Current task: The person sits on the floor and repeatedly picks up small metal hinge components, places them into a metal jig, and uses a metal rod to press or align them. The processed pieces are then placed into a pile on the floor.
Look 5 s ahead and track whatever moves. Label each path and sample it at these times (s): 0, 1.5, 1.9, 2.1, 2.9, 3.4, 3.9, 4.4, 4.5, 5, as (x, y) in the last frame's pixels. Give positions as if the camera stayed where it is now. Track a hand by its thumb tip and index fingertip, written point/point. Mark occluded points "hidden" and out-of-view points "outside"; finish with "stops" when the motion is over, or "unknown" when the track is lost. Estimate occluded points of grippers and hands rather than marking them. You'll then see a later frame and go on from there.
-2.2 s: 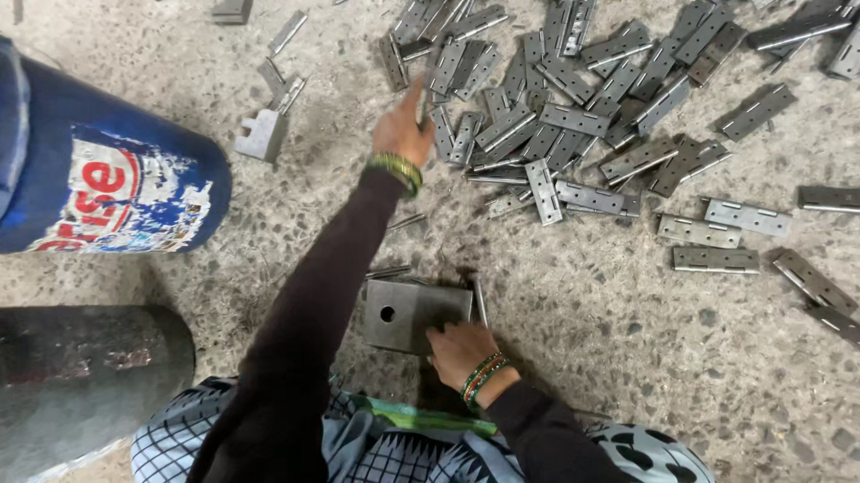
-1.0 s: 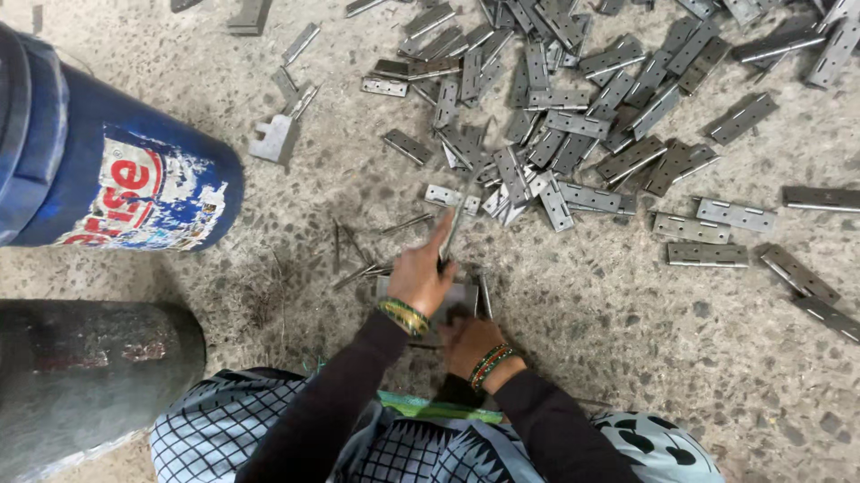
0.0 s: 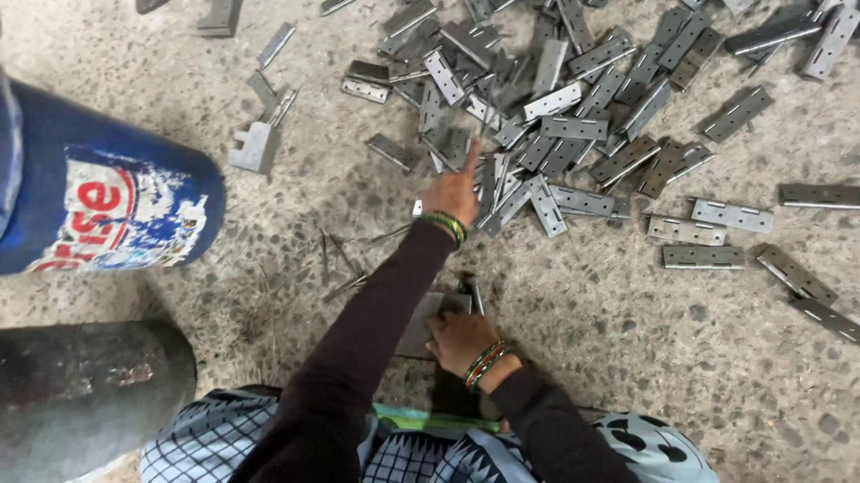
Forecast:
thin metal rod: (481, 123) (459, 177) (503, 191) (600, 114) (419, 272) (684, 106) (598, 150) (577, 211) (684, 223) (752, 223)
dark steel hinge: (820, 196) (820, 196) (820, 196) (820, 196) (820, 196) (820, 196) (820, 196) (820, 196) (820, 196) (800, 201)
left hand: (465, 195)/(467, 139) (448, 276)/(440, 215) (466, 293)/(471, 225) (556, 191)/(572, 127) (384, 332)/(396, 272) (626, 161)/(652, 110) (520, 211)/(554, 165) (506, 301)/(532, 243) (592, 290)/(630, 236) (621, 241)/(693, 220)
right hand: (432, 346)/(442, 329) (438, 348)/(449, 338) (433, 355)/(436, 348) (434, 343)/(436, 337) (429, 350)/(434, 331) (422, 338)/(422, 316) (432, 330)/(442, 316) (428, 336)/(430, 318) (429, 335)/(430, 317) (442, 327)/(444, 308)

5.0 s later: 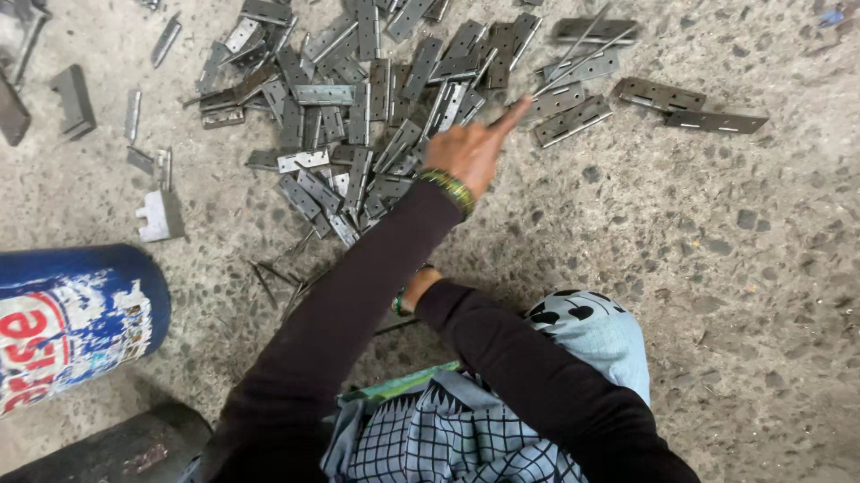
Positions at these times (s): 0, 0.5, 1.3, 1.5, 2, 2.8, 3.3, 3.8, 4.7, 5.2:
thin metal rod: (567, 71) (439, 194) (447, 189) (396, 228) (723, 127) (462, 106) (521, 8) (394, 257) (239, 60) (271, 122)
dark steel hinge: (595, 31) (486, 130) (486, 130) (486, 130) (486, 130) hidden hidden hidden hidden hidden
brownish steel hinge: (658, 95) (658, 95) (658, 95) (658, 95) (709, 134) (547, 178) stops
dark steel hinge: (716, 122) (716, 122) (716, 122) (716, 122) (757, 129) (628, 143) stops
left hand: (480, 144)/(520, 95) (390, 283)/(398, 225) (384, 254)/(406, 205) (353, 289)/(365, 237) (600, 175)/(660, 135) (426, 185)/(421, 130) (485, 90)/(491, 34) (364, 335)/(356, 290) (271, 113)/(254, 104) (323, 191)/(288, 159)
right hand: (383, 291)/(382, 275) (378, 282)/(378, 267) (379, 286)/(374, 267) (377, 275)/(375, 262) (372, 278)/(379, 263) (390, 293)/(388, 276) (391, 288)/(383, 267) (403, 312)/(405, 295) (386, 299)/(384, 277) (397, 283)/(400, 260)

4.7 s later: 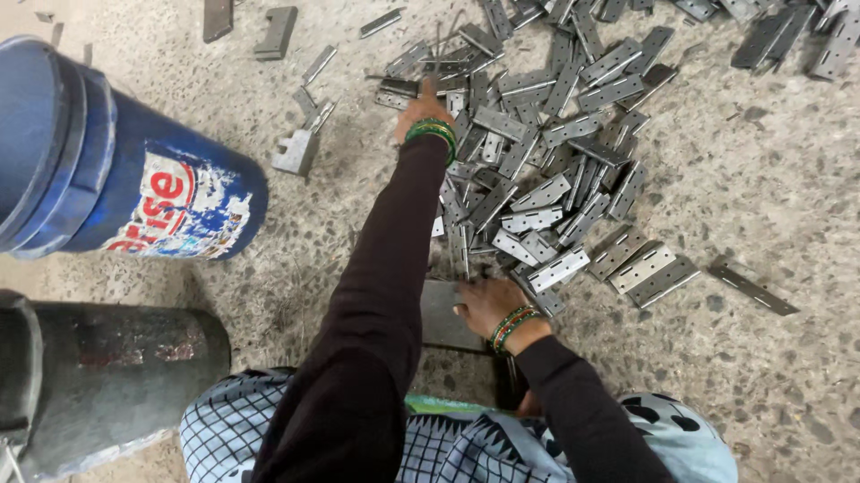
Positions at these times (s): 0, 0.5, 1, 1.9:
thin metal rod: (438, 54) (435, 114) (409, 243) (477, 249)
left hand: (436, 106)/(424, 92) (440, 190)/(427, 149) (413, 327)/(393, 273) (447, 317)/(446, 263)
right hand: (458, 310)/(461, 290) (470, 301)/(478, 282) (478, 303)/(489, 281) (501, 288)/(514, 272)

